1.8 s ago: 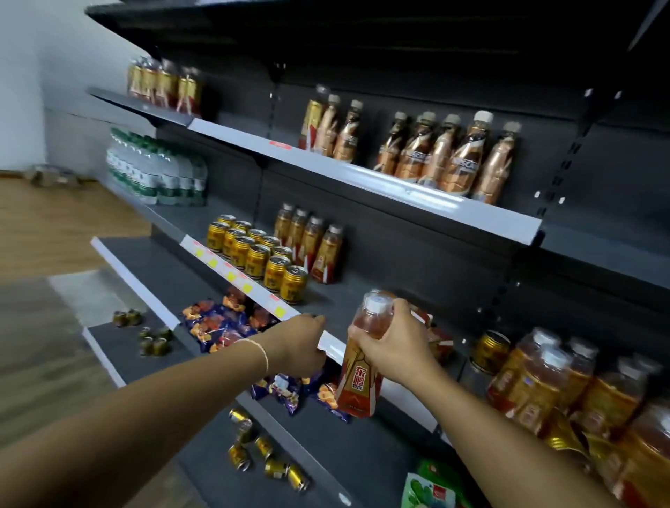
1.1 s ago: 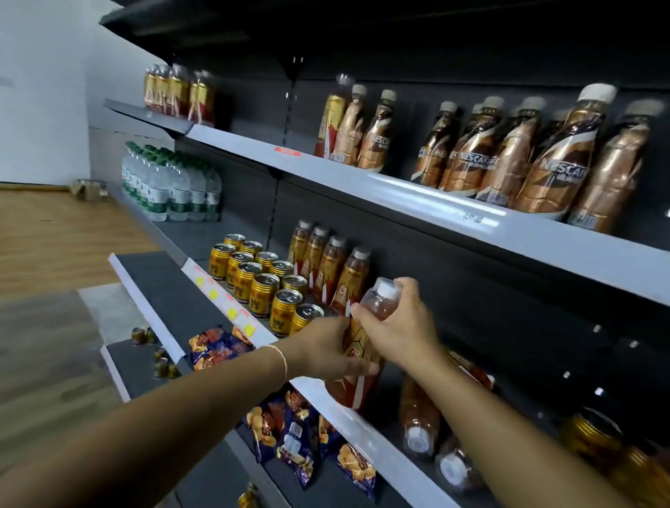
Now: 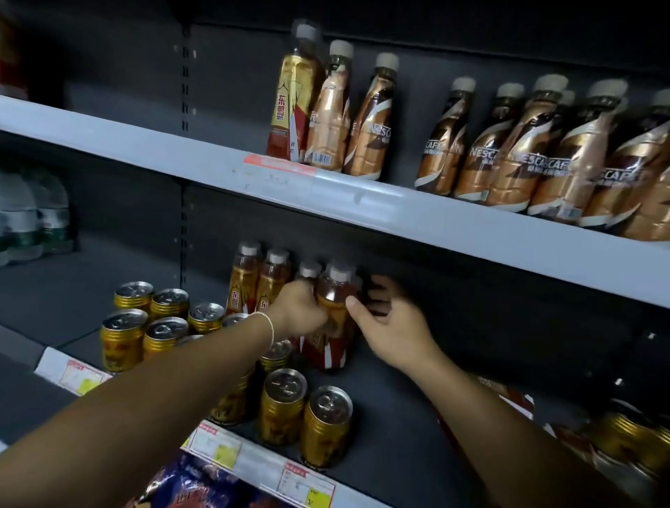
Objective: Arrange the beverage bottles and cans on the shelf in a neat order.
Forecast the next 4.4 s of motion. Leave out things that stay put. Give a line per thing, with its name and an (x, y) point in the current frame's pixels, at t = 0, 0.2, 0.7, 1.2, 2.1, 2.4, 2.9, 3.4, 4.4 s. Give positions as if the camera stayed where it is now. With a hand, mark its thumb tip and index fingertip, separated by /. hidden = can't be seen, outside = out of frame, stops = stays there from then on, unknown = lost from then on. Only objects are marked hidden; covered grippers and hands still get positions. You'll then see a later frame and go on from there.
amber energy drink bottle: (333, 317) (312, 309) (298, 315) (298, 318) (298, 318) (298, 318) (298, 318) hidden hidden
gold Red Bull can: (275, 358) (275, 358) (275, 358) (275, 358) (265, 366) (299, 364) outside outside hidden
left hand: (337, 328)/(335, 313) (316, 328)/(316, 309) (302, 336)/(299, 321) (288, 337)/(285, 337) (287, 334)/(279, 336) (327, 327)/(315, 324) (528, 488)/(511, 482) outside unknown
right hand: (345, 301)/(353, 284) (337, 304)/(347, 297) (321, 317)/(342, 300) (316, 318)/(335, 301) (345, 346)/(363, 328) (387, 358)/(405, 337) outside/(603, 480) unknown

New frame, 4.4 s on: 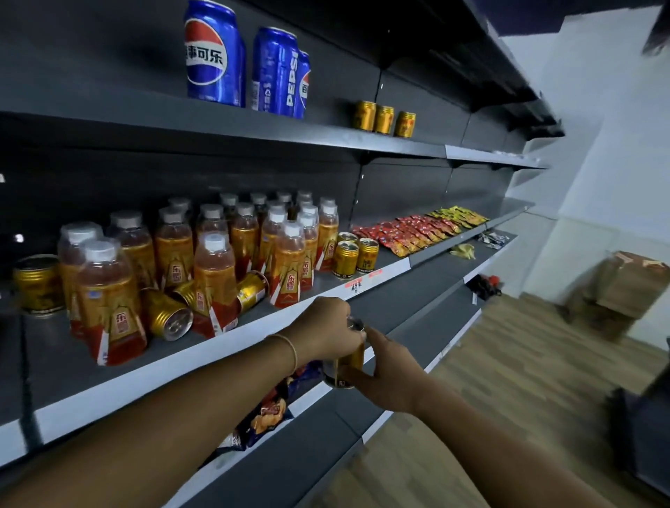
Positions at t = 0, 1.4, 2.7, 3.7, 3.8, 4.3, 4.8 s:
gold Red Bull can: (345, 361) (331, 261) (336, 265) (336, 265) (336, 265) (336, 265) hidden
amber energy drink bottle: hidden (344, 220) (338, 224) (363, 200) (360, 204) (297, 275) (64, 407)
left hand: (364, 329)/(347, 332) (329, 256)/(332, 254) (343, 266)/(336, 239) (344, 270)/(345, 236) (344, 271)/(343, 242) (249, 321)/(241, 305) outside
right hand: (342, 369)/(348, 340) (331, 272)/(331, 250) (324, 230)/(326, 215) (346, 211)/(356, 176) (344, 214)/(353, 179) (262, 260)/(274, 224) outside/(13, 295)

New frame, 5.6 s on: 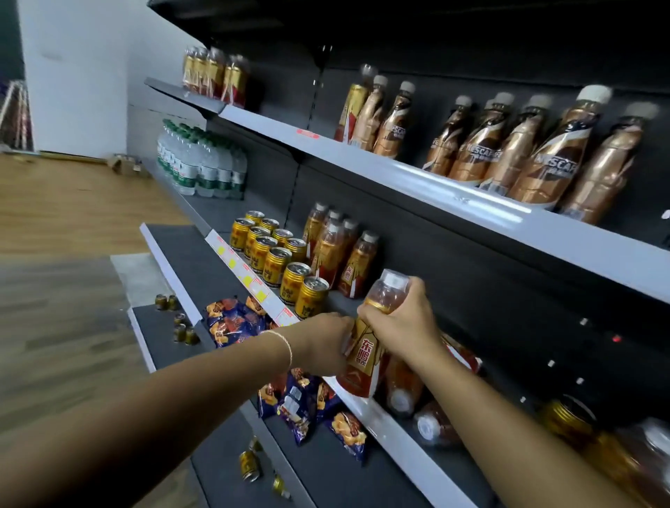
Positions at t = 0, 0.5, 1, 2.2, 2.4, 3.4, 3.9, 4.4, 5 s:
amber energy drink bottle: (371, 335) (376, 291) (360, 266) (338, 259) (339, 260) (340, 260) (340, 260) (340, 260) hidden
gold Red Bull can: (311, 297) (311, 297) (311, 297) (311, 297) (311, 297) (311, 299) (324, 302) (388, 338) outside
left hand: (347, 359)/(353, 338) (380, 310)/(369, 281) (359, 283)/(357, 266) (329, 245)/(333, 229) (327, 248)/(332, 227) (319, 290)/(321, 289) (320, 308)/(333, 290) (394, 348)/(407, 320) outside
right hand: (361, 305)/(396, 284) (364, 263)/(393, 257) (353, 245)/(374, 243) (333, 245)/(342, 249) (333, 246)/(353, 246) (358, 269)/(368, 266) (377, 287)/(387, 287) (511, 432)/(530, 428) unknown

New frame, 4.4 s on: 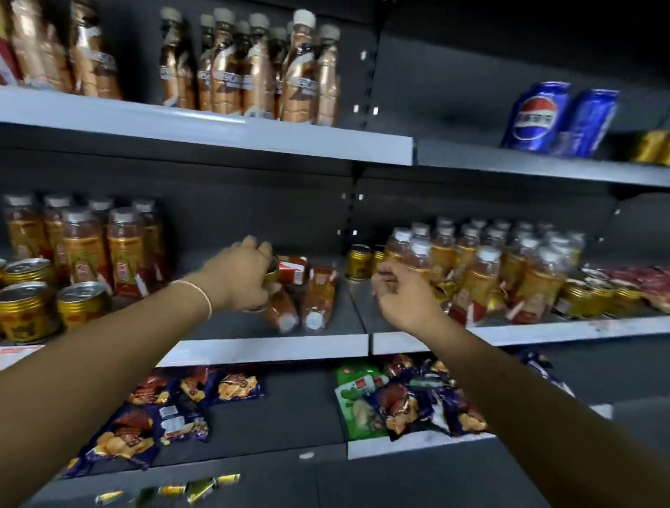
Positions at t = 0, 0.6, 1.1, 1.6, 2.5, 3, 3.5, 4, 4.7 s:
gold Red Bull can: (264, 285) (522, 349) (609, 365) (614, 318) (638, 254) (592, 253) (570, 268) (564, 275) hidden
left hand: (279, 287)/(269, 261) (556, 354)/(528, 303) (653, 371)/(622, 328) (645, 321)/(622, 295) (655, 254)/(632, 224) (605, 260)/(588, 242) (595, 296)/(582, 286) (589, 299)/(576, 277) (601, 277)/(576, 265)
right hand: (375, 279)/(377, 271) (665, 387)/(657, 373) outside outside (623, 273)/(627, 253) (587, 265)/(588, 248) (569, 278)/(563, 261) (564, 277)/(558, 274) (573, 257)/(574, 255)

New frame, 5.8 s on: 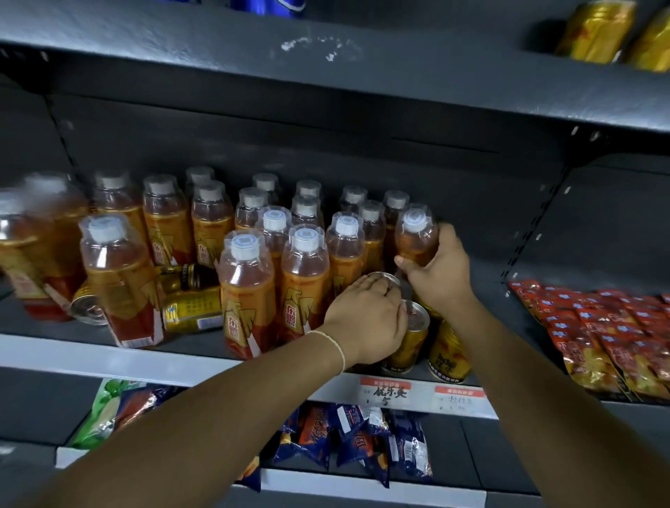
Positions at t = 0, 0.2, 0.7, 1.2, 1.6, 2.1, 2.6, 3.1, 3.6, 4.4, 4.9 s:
amber energy drink bottle: (416, 246) (417, 235) (321, 262) outside outside outside outside outside outside outside outside
left hand: (404, 302)/(396, 282) (407, 305)/(392, 289) (301, 338)/(300, 331) outside outside outside outside outside outside outside outside
right hand: (397, 260)/(425, 234) (407, 250)/(436, 224) (341, 264)/(365, 207) outside/(8, 241) outside outside outside outside outside outside outside

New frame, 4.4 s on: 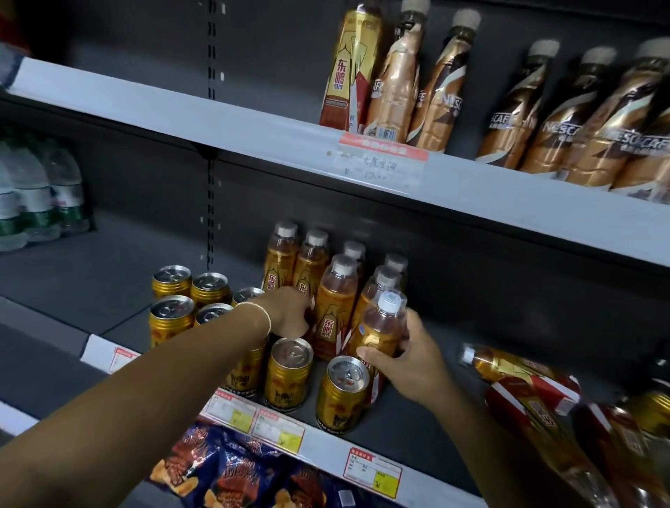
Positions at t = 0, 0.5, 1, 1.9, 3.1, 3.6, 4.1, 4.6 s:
amber energy drink bottle: (377, 340) (370, 340) (397, 364) outside hidden hidden hidden hidden
gold Red Bull can: (285, 319) (287, 321) (296, 326) outside hidden outside outside outside
left hand: (308, 324)/(305, 320) (307, 328)/(305, 321) (324, 306)/(318, 306) outside unknown
right hand: (361, 355)/(379, 314) (359, 353)/(378, 316) (368, 343)/(387, 317) outside outside outside outside outside

